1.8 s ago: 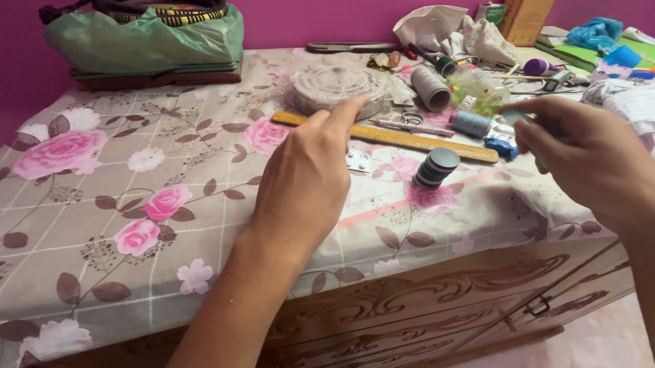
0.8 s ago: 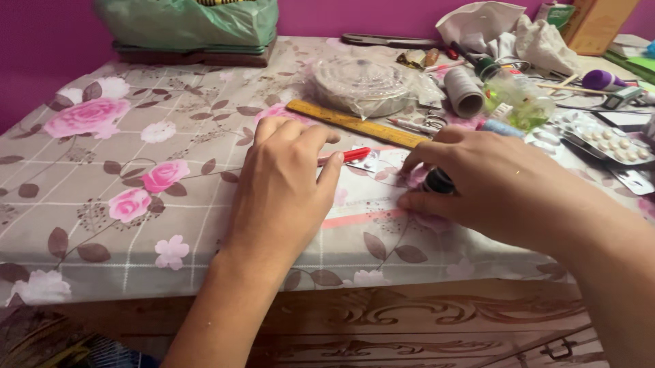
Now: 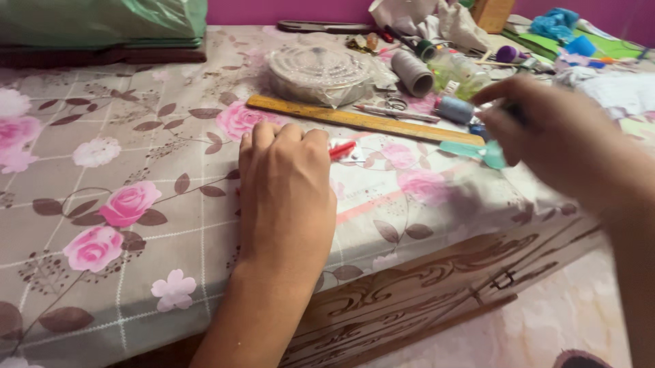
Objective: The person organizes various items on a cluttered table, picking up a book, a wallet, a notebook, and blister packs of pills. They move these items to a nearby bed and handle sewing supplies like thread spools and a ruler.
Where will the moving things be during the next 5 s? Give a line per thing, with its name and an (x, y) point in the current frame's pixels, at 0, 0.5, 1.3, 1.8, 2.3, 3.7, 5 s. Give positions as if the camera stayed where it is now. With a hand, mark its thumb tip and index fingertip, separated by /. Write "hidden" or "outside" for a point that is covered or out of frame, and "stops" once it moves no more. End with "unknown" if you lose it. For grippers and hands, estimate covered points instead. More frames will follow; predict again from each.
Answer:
teal plastic scoop: (485, 153) (480, 152) (462, 142) outside outside outside outside
stack of round game discs: (515, 110) (636, 161) outside outside outside outside outside
red-capped pen: (336, 152) (484, 131) outside outside outside outside outside
left hand: (315, 157)/(318, 155) (465, 152)/(453, 129) (543, 158)/(527, 146) outside outside outside outside
right hand: (483, 116)/(480, 106) outside/(624, 137) outside outside outside outside outside

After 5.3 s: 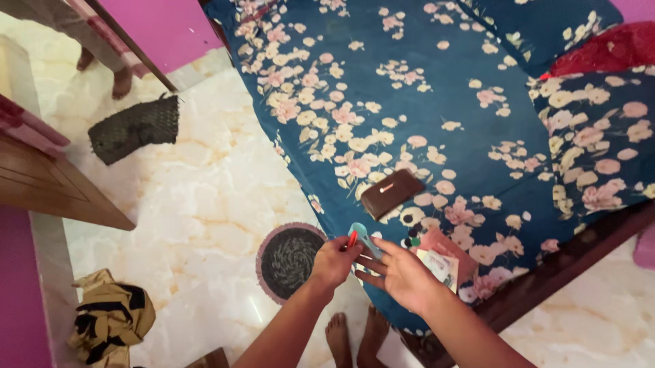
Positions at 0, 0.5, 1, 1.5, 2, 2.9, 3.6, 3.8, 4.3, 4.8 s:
teal plastic scoop: (360, 234) (392, 231) (387, 166) hidden hidden hidden hidden hidden hidden hidden
red-capped pen: (350, 242) (349, 222) (315, 159) (332, 136) (332, 127) hidden hidden hidden hidden hidden
left hand: (359, 246)/(360, 246) (354, 219)/(360, 220) (313, 160)/(319, 157) (328, 141)/(333, 135) (328, 123)/(318, 116) (240, 136)/(250, 149) outside outside unknown
right hand: (379, 243)/(369, 242) (409, 218)/(409, 220) (403, 178)/(398, 181) (375, 159)/(369, 162) (363, 133)/(359, 139) (256, 128)/(263, 138) outside outside unknown

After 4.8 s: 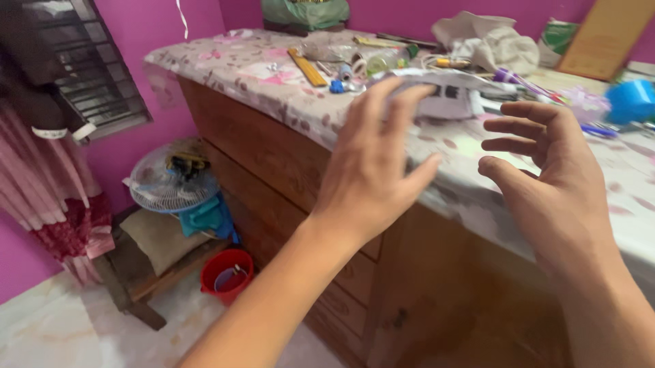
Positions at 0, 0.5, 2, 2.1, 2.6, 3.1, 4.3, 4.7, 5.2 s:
crumpled white paper packet: (442, 92) (436, 69) (258, 45) (258, 47) (260, 55) (242, 66) (237, 56) (237, 54) (230, 54)
bunch of pill blister packs: hidden hidden (460, 87) (460, 72) (267, 27) (250, 44) (250, 51) (244, 45) (233, 40)
blister pack with large oval pockets: hidden hidden (367, 93) (367, 93) (367, 93) (367, 93) (322, 30) (264, 51) (261, 42)
blister pack of small yellow pills: hidden hidden (341, 86) (341, 86) (341, 86) (341, 86) (341, 86) (341, 86) (394, 114)
left hand: (431, 159)/(419, 95) (399, 103)/(414, 66) (264, 48)/(272, 43) (263, 48)/(265, 38) (253, 38)/(283, 50) (250, 45)/(266, 45) (244, 49)/(260, 43) (246, 50)/(261, 45) (241, 49)/(251, 37)
right hand: (483, 163)/(505, 113) (428, 113)/(468, 70) (451, 95)/(466, 88) (453, 86)/(460, 80) (274, 42)/(277, 28) (245, 76)/(245, 48) (303, 29)/(306, 30) (247, 70)/(246, 60) (382, 119)/(410, 105)

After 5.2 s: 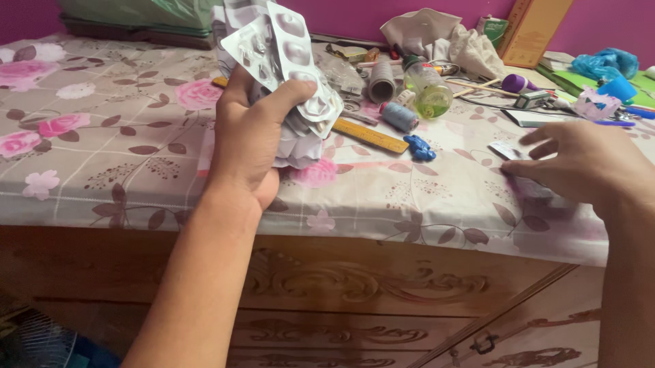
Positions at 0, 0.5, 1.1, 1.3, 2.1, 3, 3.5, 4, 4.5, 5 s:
crumpled white paper packet: (271, 97) (284, 98) (287, 97) (280, 97) (254, 87) (267, 78) (250, 72) (247, 71) (214, 83) (205, 90)
bunch of pill blister packs: (261, 63) (274, 67) (291, 72) (273, 65) (226, 64) (244, 61) (233, 59) (231, 59) (193, 72) (194, 67)
blister pack with large oval pockets: (300, 61) (317, 66) (310, 53) (299, 43) (228, 23) (250, 25) (245, 24) (248, 27) (192, 32) (191, 27)
blister pack of small yellow pills: (512, 155) (437, 75) (328, 93) (324, 85) (294, 57) (306, 55) (289, 52) (288, 56) (246, 51) (237, 47)
blue thread spool: (399, 116) (399, 116) hidden hidden (458, 113) hidden hidden (517, 113) (485, 140) (485, 140)
round container in clear plastic wrap: (343, 77) (343, 77) (343, 77) (343, 77) (343, 77) (343, 77) (343, 77) (343, 77) (343, 77) (302, 62)
left hand: (308, 87)/(293, 55) (321, 93)/(307, 61) (330, 106)/(315, 67) (316, 95)/(300, 58) (283, 75)/(247, 45) (299, 72)/(269, 42) (288, 70)/(263, 48) (285, 73)/(268, 53) (249, 69)/(212, 49) (248, 65)/(216, 49)
right hand: (507, 165)/(528, 141) (461, 81)/(473, 50) (343, 101)/(353, 84) (364, 95)/(375, 75) (451, 124)/(446, 98) (494, 129)/(485, 112) (503, 142)/(493, 125) (506, 142)/(496, 124) (416, 86)/(418, 53) (305, 73)/(292, 60)

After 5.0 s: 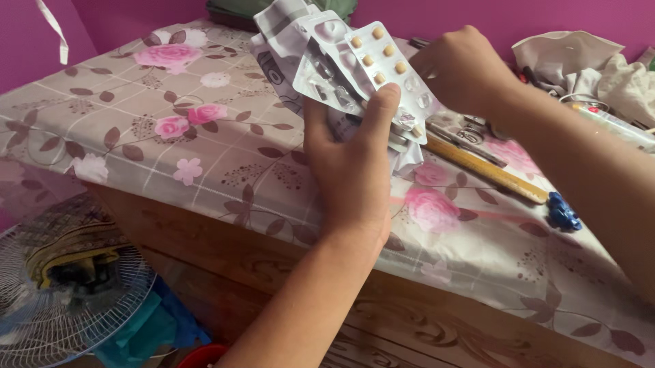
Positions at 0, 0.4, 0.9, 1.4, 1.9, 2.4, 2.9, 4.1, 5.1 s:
crumpled white paper packet: (333, 107) (331, 105) (288, 105) (168, 96) (151, 94) (264, 95) (267, 95) (264, 95) (273, 97)
bunch of pill blister packs: (327, 82) (326, 78) (258, 82) (145, 76) (133, 69) (259, 66) (272, 62) (260, 66) (273, 66)
blister pack with large oval pockets: (330, 36) (326, 31) (258, 31) (141, 32) (130, 26) (277, 27) (291, 30) (278, 26) (293, 34)
blister pack of small yellow pills: (389, 70) (389, 64) (331, 56) (209, 57) (200, 58) (323, 76) (331, 78) (324, 73) (331, 80)
round container in clear plastic wrap: (425, 80) (428, 80) (374, 86) (231, 94) stops
wooden ruler: (455, 156) (455, 156) (455, 156) (455, 156) (440, 144) (456, 154) stops
pale pink pen: (466, 145) (466, 145) (466, 145) (466, 145) (466, 145) (466, 145) (466, 145) (419, 111) (414, 230)
left hand: (393, 90)/(350, 62) (393, 88)/(340, 56) (328, 83)/(289, 59) (210, 72)/(180, 51) (209, 80)/(177, 51) (317, 93)/(296, 47) (323, 96)/(306, 56) (317, 93)/(297, 54) (325, 100)/(305, 59)
right hand: (420, 91)/(409, 74) (402, 70)/(391, 58) (390, 89)/(369, 66) (394, 155)/(375, 127) (448, 133)/(443, 124) (538, 117)/(527, 109) (454, 125)/(471, 103) (439, 130)/(445, 120) (529, 75)/(527, 64)

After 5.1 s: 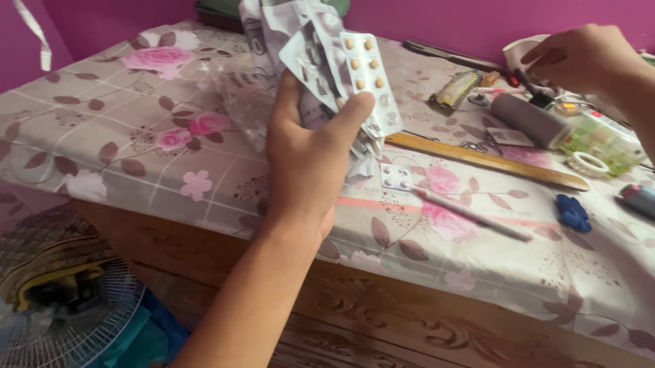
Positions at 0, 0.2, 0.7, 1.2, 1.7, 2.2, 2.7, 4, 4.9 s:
crumpled white paper packet: (312, 102) (316, 106) (312, 102) (312, 99) (343, 104) (364, 106) (342, 96) stops
bunch of pill blister packs: (312, 70) (325, 67) (326, 66) (324, 61) (351, 76) (386, 87) (403, 138) stops
blister pack with large oval pockets: (332, 36) (344, 38) (345, 38) (344, 36) (374, 69) (414, 83) (436, 124) stops
blister pack of small yellow pills: (370, 84) (379, 88) (377, 88) (379, 82) (399, 102) (420, 122) (416, 160) stops
pale pink pen: (473, 215) (473, 215) (473, 215) (481, 241) (587, 126) outside outside outside hidden
clear pen with red tip: hidden (512, 79) (523, 50) (462, 201) (585, 118) outside outside outside hidden
left hand: (367, 105)/(340, 62) (373, 105)/(349, 63) (372, 106)/(348, 67) (372, 101)/(347, 58) (391, 115)/(366, 72) (407, 128)/(350, 44) (385, 106)/(318, 36) outside outside
right hand: (533, 74)/(530, 63) (515, 80)/(504, 76) (528, 41)/(534, 37) (454, 226)/(454, 198) (583, 146)/(578, 126) outside outside outside outside

